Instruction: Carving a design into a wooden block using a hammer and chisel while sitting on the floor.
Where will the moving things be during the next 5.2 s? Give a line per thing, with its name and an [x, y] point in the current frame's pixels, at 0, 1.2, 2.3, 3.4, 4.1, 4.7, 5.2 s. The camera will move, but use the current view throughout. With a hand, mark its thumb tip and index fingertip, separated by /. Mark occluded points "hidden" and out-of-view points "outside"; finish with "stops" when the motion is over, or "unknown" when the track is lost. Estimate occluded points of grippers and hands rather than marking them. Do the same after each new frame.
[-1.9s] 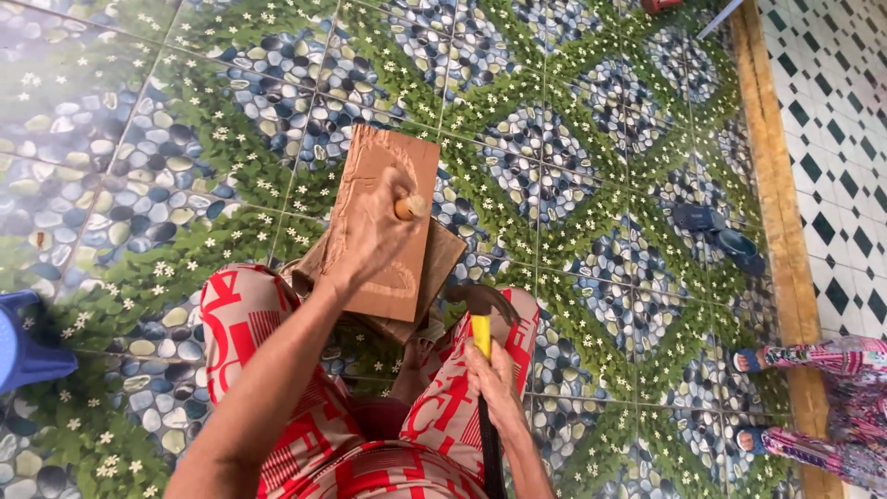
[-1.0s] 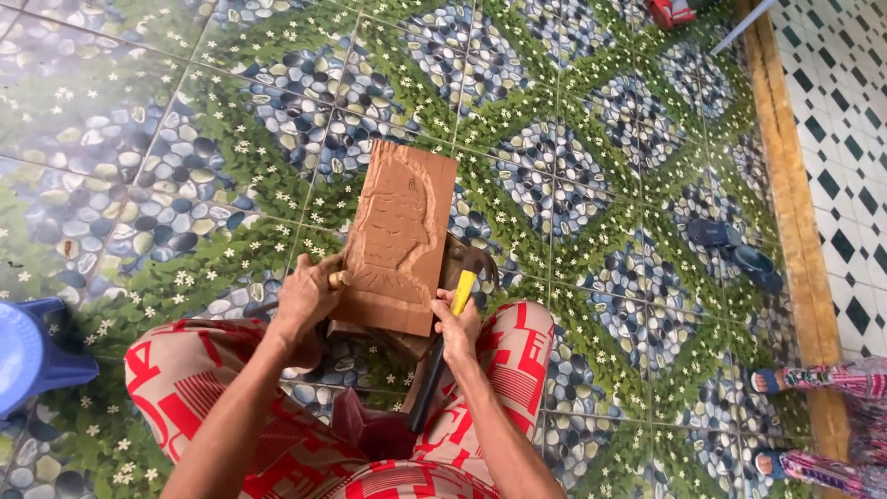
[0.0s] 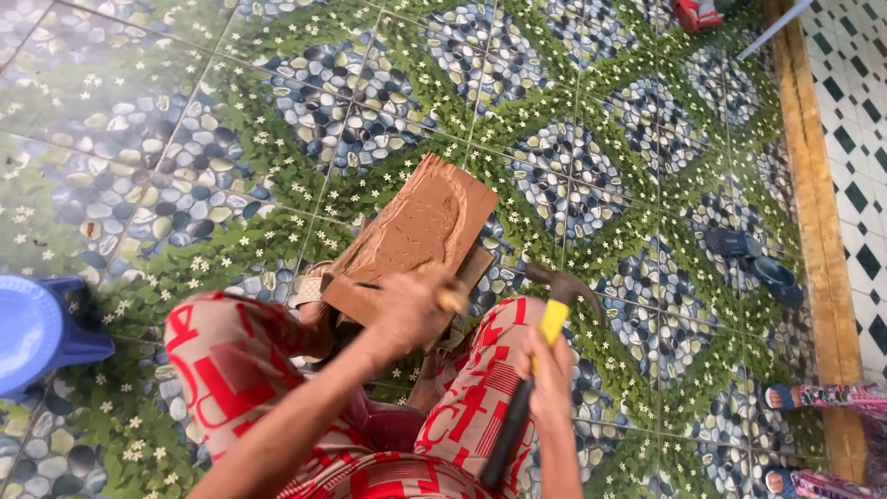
claw hammer with yellow and black handle: [546, 337] [539, 367] [549, 368] [529, 379] [557, 415] [547, 410] [536, 400]
wooden-handled chisel: [435, 295] [482, 340] [482, 321] stops
left hand: [463, 291]/[459, 291] [495, 333]/[485, 334] [501, 323]/[480, 321] [500, 313]/[481, 320] [492, 320]/[482, 319] stops
right hand: [528, 331]/[532, 337] [524, 367]/[523, 367] [534, 367]/[532, 366] [514, 379]/[509, 376] [543, 422]/[532, 414] [536, 413]/[525, 420] [523, 405]/[512, 400]

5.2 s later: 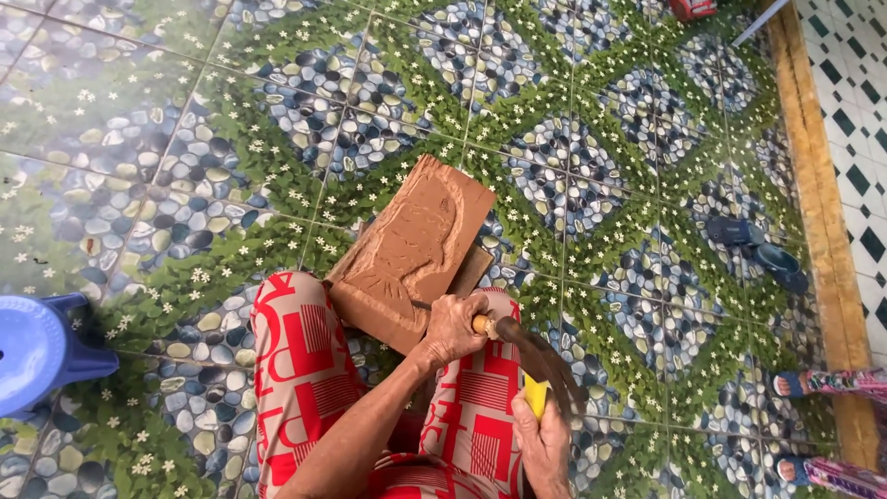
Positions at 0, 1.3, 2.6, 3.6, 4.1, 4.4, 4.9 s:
claw hammer with yellow and black handle: [535, 398] [535, 426] [524, 403] [542, 400] [534, 392] [530, 388] [549, 398]
wooden-handled chisel: [474, 322] [469, 343] [468, 319] [473, 316] [473, 313] [472, 315] [473, 325]
left hand: [490, 318]/[477, 321] [475, 350]/[472, 343] [474, 330]/[470, 319] [480, 321]/[472, 315] [479, 320]/[476, 313] [480, 315]/[477, 311] [489, 328]/[473, 318]
right hand: [522, 404]/[511, 399] [517, 431]/[523, 417] [515, 409]/[502, 413] [527, 400]/[522, 417] [520, 398]/[510, 397] [517, 391]/[519, 423] [536, 404]/[523, 409]

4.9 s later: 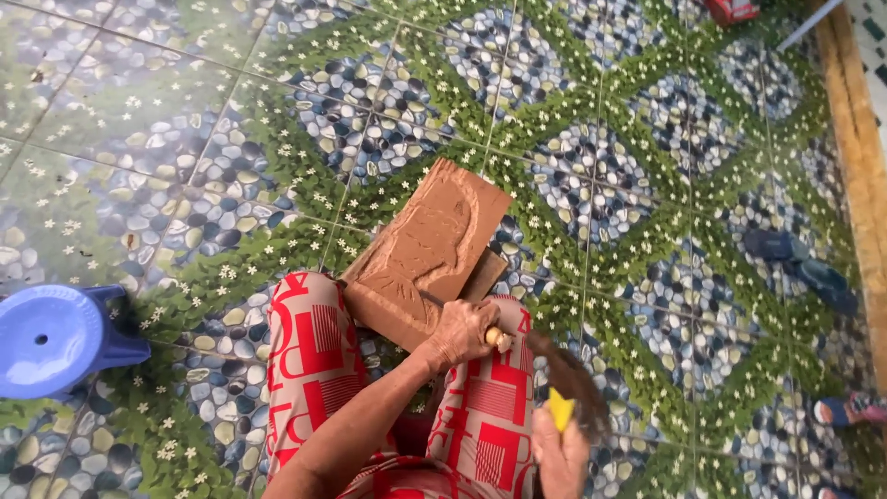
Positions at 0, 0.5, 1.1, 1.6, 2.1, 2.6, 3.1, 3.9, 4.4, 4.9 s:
claw hammer with yellow and black handle: [560, 410] [548, 404] [551, 404] [549, 412] [539, 407] [551, 418] [551, 436] [536, 442] [550, 461] [533, 454]
wooden-handled chisel: [485, 331] [485, 321] [483, 326] [485, 332] [483, 326] [487, 341] [489, 359] stops
left hand: [501, 336]/[485, 325] [498, 324]/[489, 317] [493, 329]/[483, 321] [491, 336]/[486, 327] [489, 330]/[486, 323] [495, 341]/[493, 338] [499, 361]/[490, 358] [486, 366]/[488, 358] stops
right hand: [546, 416]/[532, 420] [530, 407]/[523, 423] [537, 409]/[525, 416] [532, 415]/[522, 419] [529, 414]/[517, 422] [534, 421]/[529, 425] [537, 444]/[528, 437] [519, 444]/[518, 433] [511, 480]/[521, 457] [510, 467]/[516, 445]

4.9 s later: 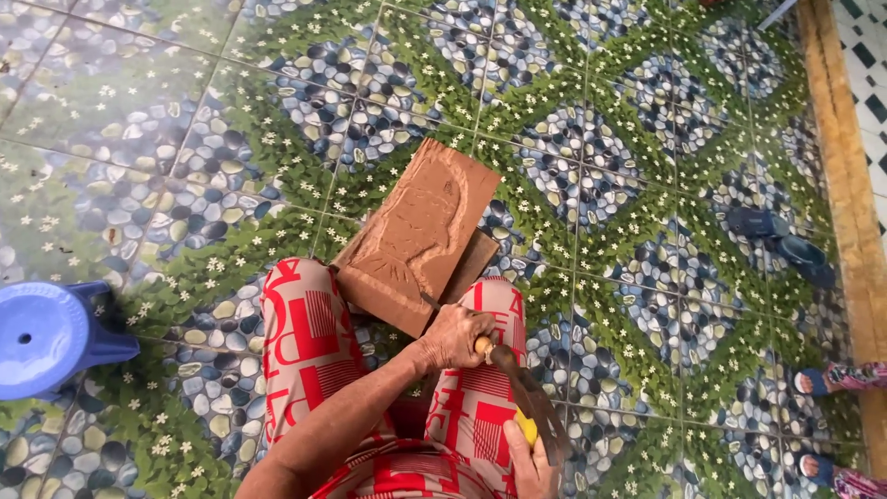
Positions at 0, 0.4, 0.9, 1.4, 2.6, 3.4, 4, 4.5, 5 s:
claw hammer with yellow and black handle: [527, 428] [539, 443] [521, 428] [554, 438] [522, 396] [528, 396] [538, 396] [524, 379] [545, 377]
wooden-handled chisel: [477, 341] [477, 344] [475, 348] [473, 338] [470, 316] [477, 321] [479, 308] [481, 303] [479, 294]
left hand: [478, 347]/[480, 338] [479, 349]/[484, 344] [475, 353]/[477, 344] [474, 346]/[479, 337] [472, 324]/[472, 310] [481, 326]/[481, 319] [481, 313]/[476, 304] [495, 308]/[483, 299] [488, 298]/[478, 289]
right hand: [505, 442]/[510, 420] [516, 462]/[518, 441] [506, 424]/[513, 418] [533, 434]/[531, 423] [507, 394]/[510, 395] [515, 398]/[511, 396] [523, 396]/[509, 409] [508, 385]/[504, 397] [527, 382]/[519, 400]

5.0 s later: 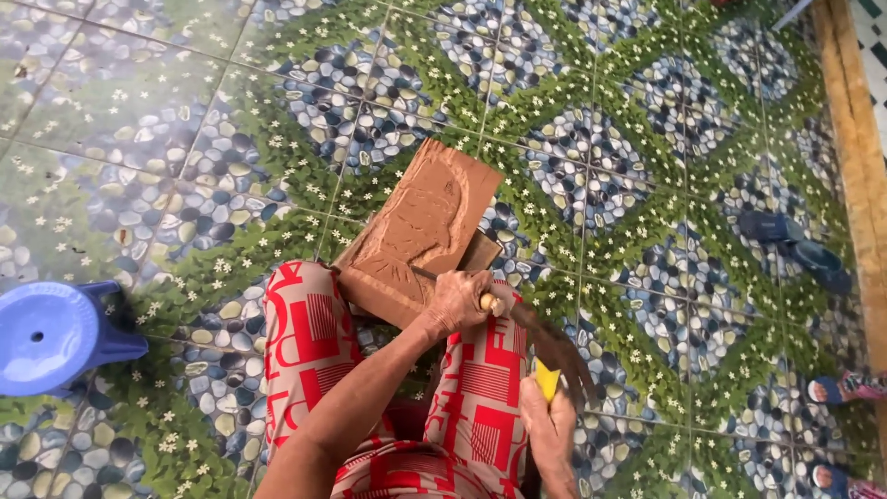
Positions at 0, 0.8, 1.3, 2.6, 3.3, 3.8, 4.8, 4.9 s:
claw hammer with yellow and black handle: [546, 383] [522, 368] [535, 407] [558, 418] [546, 404] [564, 416] [520, 416] [528, 422]
wooden-handled chisel: [481, 298] [482, 292] [486, 326] [486, 329] [488, 324] [485, 326] stops
left hand: [490, 302]/[480, 293] [493, 296]/[482, 287] [492, 330]/[489, 320] [492, 333]/[489, 326] [493, 328]/[491, 321] [491, 331]/[484, 322] [491, 340]/[484, 324] [482, 333]/[485, 325]
right hand: [528, 387]/[520, 405] [505, 373]/[502, 390] [519, 408]/[514, 412] [539, 420]/[536, 451] [518, 406]/[533, 425] [543, 415]/[535, 425] [501, 417]/[502, 439] [511, 421]/[502, 434]

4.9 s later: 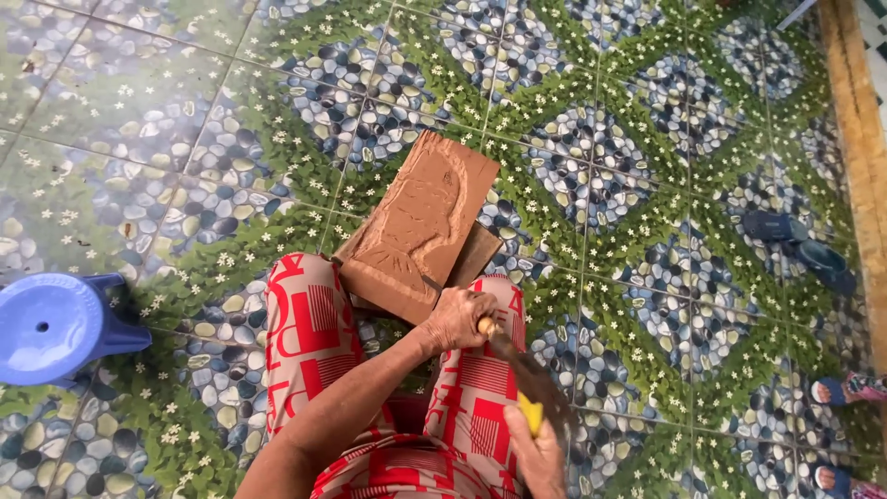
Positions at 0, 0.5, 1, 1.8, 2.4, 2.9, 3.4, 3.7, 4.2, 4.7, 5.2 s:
carved reddish-brown wooden block: [419, 226] [419, 226] [419, 226] [419, 226] [419, 226] [419, 226] [419, 226] [419, 226] [419, 226] [417, 224] [453, 234]
claw hammer with yellow and black handle: [529, 414] [545, 417] [562, 413] [553, 398] [527, 377] [545, 368] [519, 357] [561, 380] [533, 351] [523, 310] [567, 344]
wooden-handled chisel: [480, 322] [481, 322] [480, 316] [477, 311] [476, 296] [471, 291] [471, 284] [479, 329] [338, 250] [339, 261] [372, 310]
left hand: [483, 325]/[486, 318] [485, 328]/[482, 320] [485, 322]/[485, 312] [484, 315]/[479, 304] [480, 304]/[475, 294] [478, 293]/[475, 287] [479, 293]/[474, 282] [487, 330]/[487, 324] [345, 241]/[336, 230] [362, 267]/[348, 239] [371, 303]/[403, 256]
right hand: [513, 413]/[504, 427] [520, 414]/[526, 437] [538, 410]/[535, 434] [528, 398]/[525, 412] [507, 380]/[508, 402] [522, 368]/[523, 394] [500, 360]/[502, 384] [536, 381]/[533, 389] [517, 349]/[517, 357] [504, 304]/[512, 312] [550, 334]/[556, 339]

